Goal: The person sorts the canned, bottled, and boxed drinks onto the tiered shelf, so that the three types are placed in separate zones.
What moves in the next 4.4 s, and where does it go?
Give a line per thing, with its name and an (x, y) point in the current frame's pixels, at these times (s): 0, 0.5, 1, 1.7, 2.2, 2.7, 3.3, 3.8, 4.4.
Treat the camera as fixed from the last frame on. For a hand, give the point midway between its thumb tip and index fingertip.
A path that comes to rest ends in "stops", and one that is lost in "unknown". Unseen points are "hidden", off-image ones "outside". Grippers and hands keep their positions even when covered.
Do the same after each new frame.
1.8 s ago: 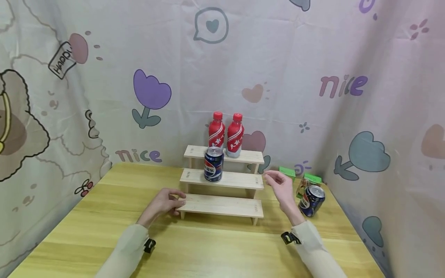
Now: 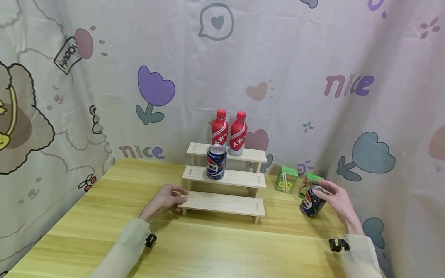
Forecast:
blue Pepsi can: (313, 202) (313, 201) (312, 202) (298, 197) (289, 192) (286, 187) (275, 181) (266, 178) (253, 172)
right hand: (314, 186) (312, 194) (309, 195) (298, 185) (290, 182) (285, 175) (274, 169) (262, 166) (250, 160)

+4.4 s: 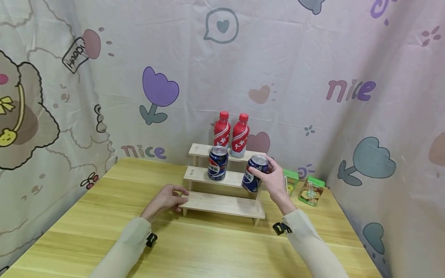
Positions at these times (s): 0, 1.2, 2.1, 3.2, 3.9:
blue Pepsi can: (254, 174) (239, 166) stops
right hand: (252, 162) (234, 157) (233, 156) (240, 156) (256, 163)

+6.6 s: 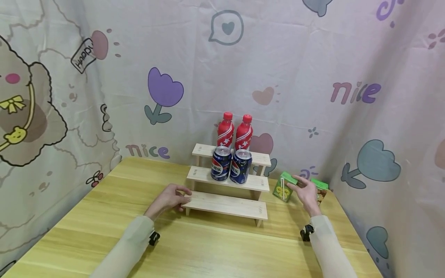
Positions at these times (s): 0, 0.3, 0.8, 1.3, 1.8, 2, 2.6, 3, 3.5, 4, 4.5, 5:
green drink carton with yellow flowers: (284, 188) (284, 188) (285, 191) (284, 196) (276, 196) (272, 195) (262, 194) (252, 193) (241, 194) (231, 191) (221, 191) (216, 190)
right hand: (287, 181) (288, 182) (288, 185) (288, 189) (280, 188) (276, 188) (265, 186) (254, 186) (242, 186) (231, 184) (221, 182) (216, 183)

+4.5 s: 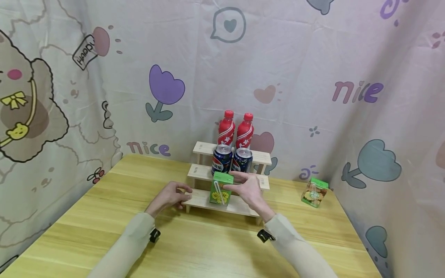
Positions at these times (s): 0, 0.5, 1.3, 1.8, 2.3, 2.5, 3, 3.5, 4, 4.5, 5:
right hand: (221, 181) (216, 181) (216, 183) (217, 184) (218, 182) (221, 182) (235, 180) (252, 180) (272, 180) (284, 184) (302, 188)

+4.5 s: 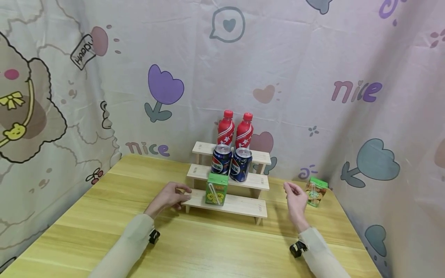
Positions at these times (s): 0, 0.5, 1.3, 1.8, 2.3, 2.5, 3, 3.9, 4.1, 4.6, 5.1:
green and orange drink carton: (316, 192) (316, 192) (316, 192) (313, 192) (309, 194) (305, 193) (297, 192) (284, 197) (280, 197) (275, 198) (264, 197)
right hand: (283, 184) (302, 187) (322, 188) (321, 185) (315, 187) (311, 187) (305, 185) (289, 187) (286, 187) (280, 188) (268, 187)

